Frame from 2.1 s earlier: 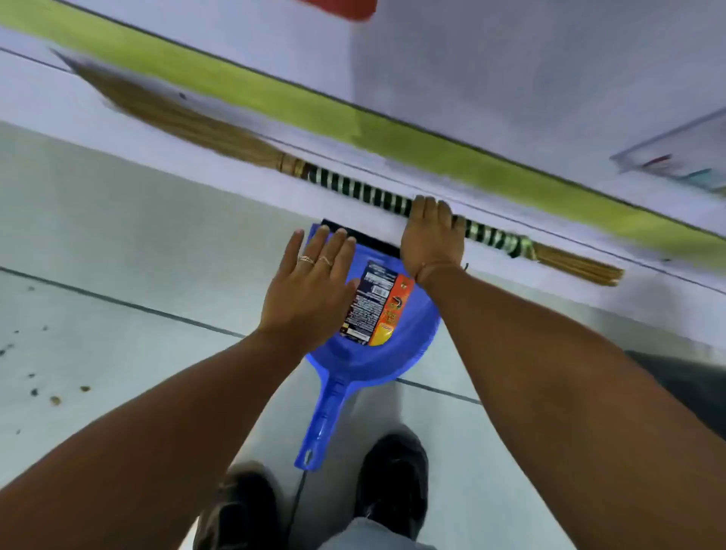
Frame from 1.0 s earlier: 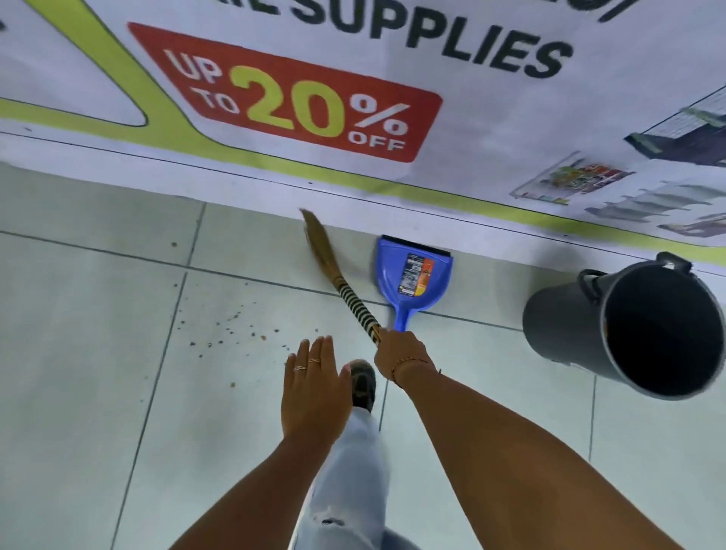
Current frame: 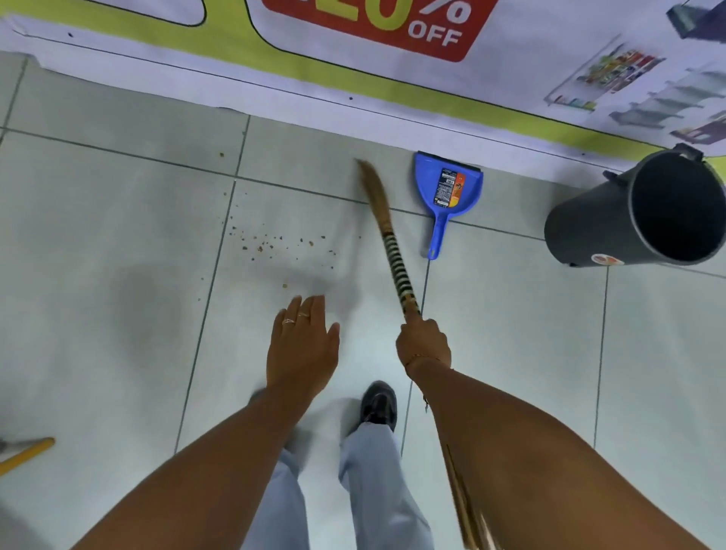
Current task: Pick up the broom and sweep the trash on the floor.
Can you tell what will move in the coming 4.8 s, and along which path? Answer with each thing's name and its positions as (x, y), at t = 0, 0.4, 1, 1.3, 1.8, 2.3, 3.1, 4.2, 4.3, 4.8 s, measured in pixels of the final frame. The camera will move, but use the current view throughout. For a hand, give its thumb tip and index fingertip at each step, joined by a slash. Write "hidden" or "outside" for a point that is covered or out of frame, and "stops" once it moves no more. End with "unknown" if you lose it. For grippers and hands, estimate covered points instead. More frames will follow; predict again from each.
straw broom with striped handle: (402, 280) (338, 333) (260, 320) (306, 336) (260, 370) (223, 328) (284, 93) (313, 175) (312, 173) (328, 175)
small brown trash crumbs: (276, 244) (276, 244) (256, 241) (249, 237) stops
left hand: (329, 325)/(313, 296) (240, 361)/(231, 330) (193, 348)/(180, 323) (205, 370)/(194, 345) (169, 407)/(156, 381) (144, 385)/(130, 357) (225, 170)/(203, 162) (246, 167)/(227, 161) (249, 169)/(229, 163) (241, 173)/(221, 166)
right hand: (410, 328)/(410, 309) (330, 358)/(337, 356) (260, 352)/(270, 340) (295, 391)/(310, 361) (246, 399)/(257, 398) (216, 367)/(231, 354) (307, 120)/(312, 114) (354, 179)/(343, 179) (364, 187)/(346, 179) (362, 190)/(354, 188)

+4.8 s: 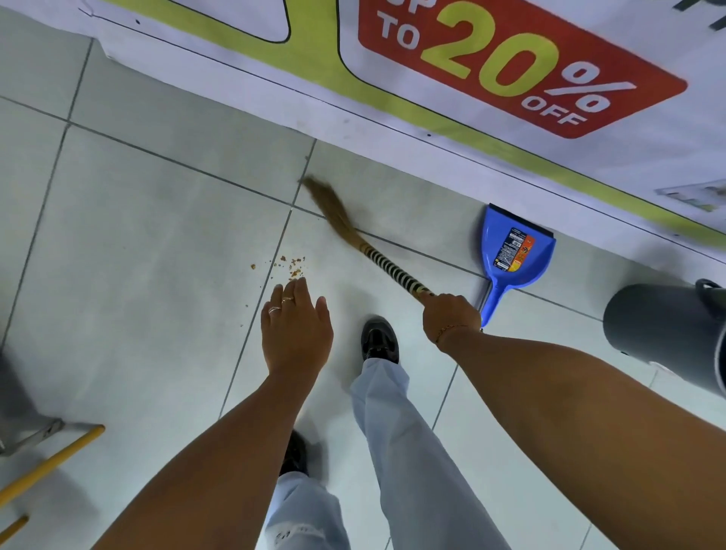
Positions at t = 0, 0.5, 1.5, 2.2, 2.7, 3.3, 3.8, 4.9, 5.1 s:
straw broom with striped handle: (399, 276) (335, 364) (248, 454) (219, 429) (195, 458) (249, 453) (224, 437) (144, 391) (144, 417)
small brown trash crumbs: (293, 266) (293, 266) (293, 266) (293, 266) (293, 266) (293, 266) (293, 266) (267, 261) (272, 269)
left hand: (316, 302)/(295, 283) (255, 370)/(241, 342) (131, 488)/(126, 455) (119, 497)/(114, 460) (143, 500)/(137, 465) (151, 507)/(146, 469) (115, 511)/(106, 475) (27, 474)/(24, 439) (42, 478)/(30, 448)
right hand: (434, 309)/(424, 292) (366, 414)/(359, 383) (235, 485)/(243, 482) (209, 480)/(228, 455) (213, 507)/(227, 474) (265, 488)/(274, 475) (244, 496)/(254, 460) (128, 420)/(142, 415) (121, 459)/(145, 437)

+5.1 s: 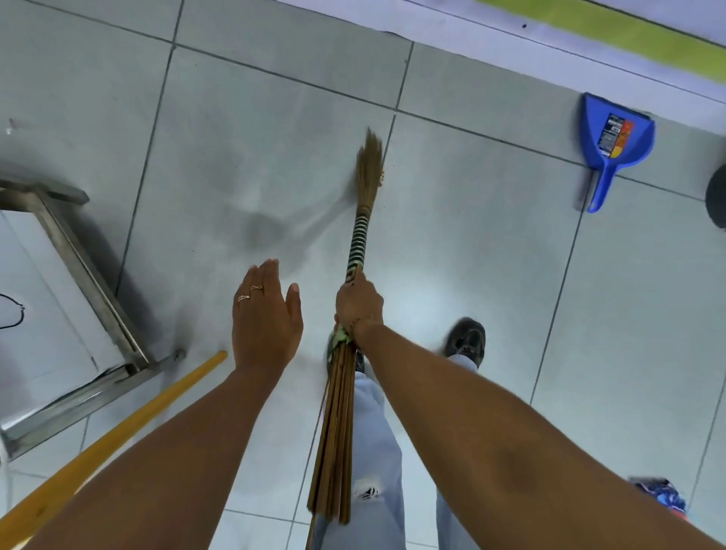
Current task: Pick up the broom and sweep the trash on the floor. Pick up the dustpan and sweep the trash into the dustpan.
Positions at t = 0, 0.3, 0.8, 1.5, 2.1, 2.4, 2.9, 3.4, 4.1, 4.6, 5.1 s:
straw broom with striped handle: (357, 249) (356, 267) (452, 282) (602, 216) outside outside (697, 212) (701, 207) (723, 173) (581, 198) (458, 203)
blue plastic dustpan: (614, 138) (614, 138) (614, 138) (614, 138) (614, 138) (614, 138) (616, 133) (603, 150) (631, 90) (500, 145) (343, 215)
left hand: (292, 290)/(271, 268) (307, 300)/(287, 276) (395, 288)/(377, 261) (579, 211)/(554, 181) outside/(723, 106) outside/(714, 130) (642, 188)/(626, 161) (623, 194)/(604, 188) (657, 173)/(628, 150) (508, 211)/(482, 192) (343, 269)/(314, 267)
right hand: (347, 285)/(351, 279) (366, 331)/(368, 302) (475, 310)/(471, 306) (635, 282)/(630, 283) outside outside (697, 235)/(688, 250) (702, 229)/(698, 238) outside/(713, 217) (589, 213)/(583, 224) (459, 223)/(466, 225)

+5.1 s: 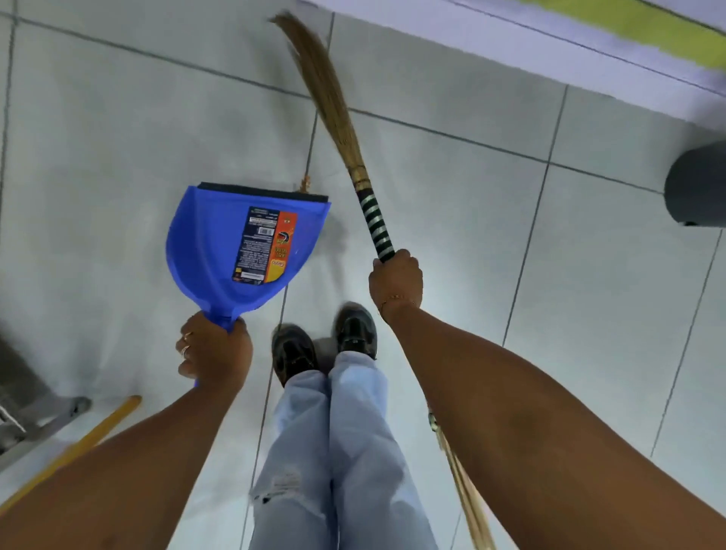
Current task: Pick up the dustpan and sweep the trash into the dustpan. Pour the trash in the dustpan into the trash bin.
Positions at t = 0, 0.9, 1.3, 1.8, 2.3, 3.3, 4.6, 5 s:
straw broom with striped handle: (378, 232) (376, 264) (393, 281) (371, 288) (337, 251) (520, 279) outside outside
blue plastic dustpan: (243, 249) (256, 245) (253, 247) (231, 267) (211, 266) (357, 195) outside outside
small brown trash crumbs: (305, 183) (298, 196) (258, 258) (240, 278) (221, 276) (334, 209) outside hidden
left hand: (235, 327)/(198, 326) (229, 301)/(212, 276) (227, 308)/(217, 290) (207, 328)/(195, 310) (194, 332)/(181, 317) (366, 327)/(332, 310) outside outside
right hand: (378, 259)/(390, 258) (389, 286)/(393, 279) (410, 297)/(410, 290) (391, 300)/(391, 294) (354, 265)/(358, 260) (517, 315)/(546, 271) outside outside

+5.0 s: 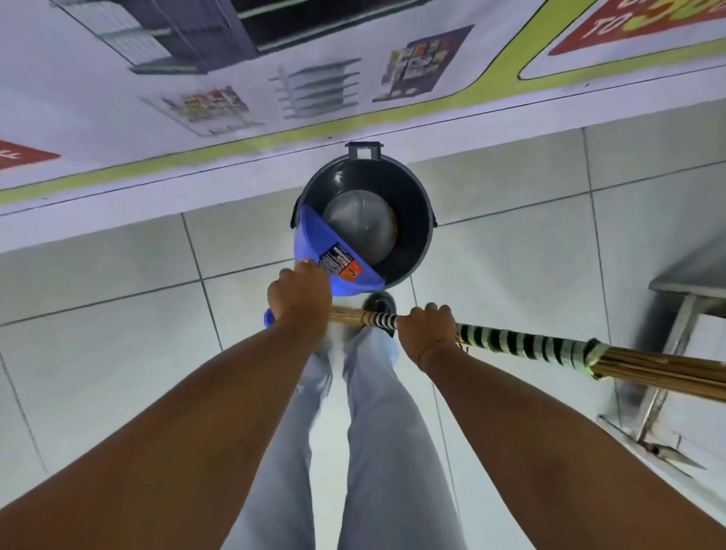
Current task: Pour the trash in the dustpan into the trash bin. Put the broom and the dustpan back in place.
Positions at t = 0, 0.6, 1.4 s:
straw broom with striped handle: (395, 323) (401, 313) (157, 281)
blue plastic dustpan: (329, 255) (337, 259) (20, 272)
left hand: (308, 281)/(305, 268) (316, 282)/(308, 269) (23, 378)/(13, 365)
right hand: (411, 322)/(406, 320) (420, 319)/(402, 305) (162, 281)/(165, 273)

